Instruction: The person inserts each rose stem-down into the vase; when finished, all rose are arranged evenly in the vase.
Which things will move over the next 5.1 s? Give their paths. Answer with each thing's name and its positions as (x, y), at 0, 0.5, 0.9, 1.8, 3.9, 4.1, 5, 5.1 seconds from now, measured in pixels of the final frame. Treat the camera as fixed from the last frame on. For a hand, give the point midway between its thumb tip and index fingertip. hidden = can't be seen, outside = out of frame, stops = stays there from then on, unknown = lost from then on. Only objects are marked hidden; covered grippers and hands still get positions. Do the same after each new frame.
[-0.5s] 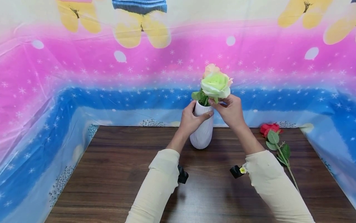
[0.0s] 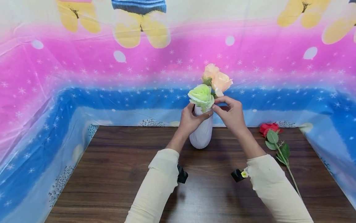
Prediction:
red rose: (278, 149) (278, 149) (278, 149) (278, 149) hidden (277, 155) (272, 136) (271, 133)
right hand: (207, 104) (213, 110) (225, 121) (269, 139) unknown

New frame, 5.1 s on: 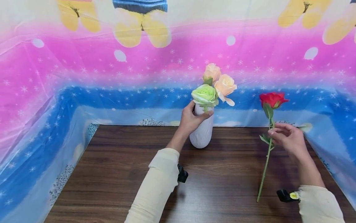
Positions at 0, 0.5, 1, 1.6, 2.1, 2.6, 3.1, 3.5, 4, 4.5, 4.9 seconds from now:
red rose: (271, 133) (269, 122) (272, 104) (299, 72) (306, 60) (288, 53) (257, 60) (239, 70) (227, 77) (223, 76) (218, 77)
right hand: (263, 127) (260, 118) (264, 102) (292, 70) (306, 55) (282, 50) (250, 59) (229, 73) (215, 87) (212, 91) (208, 92)

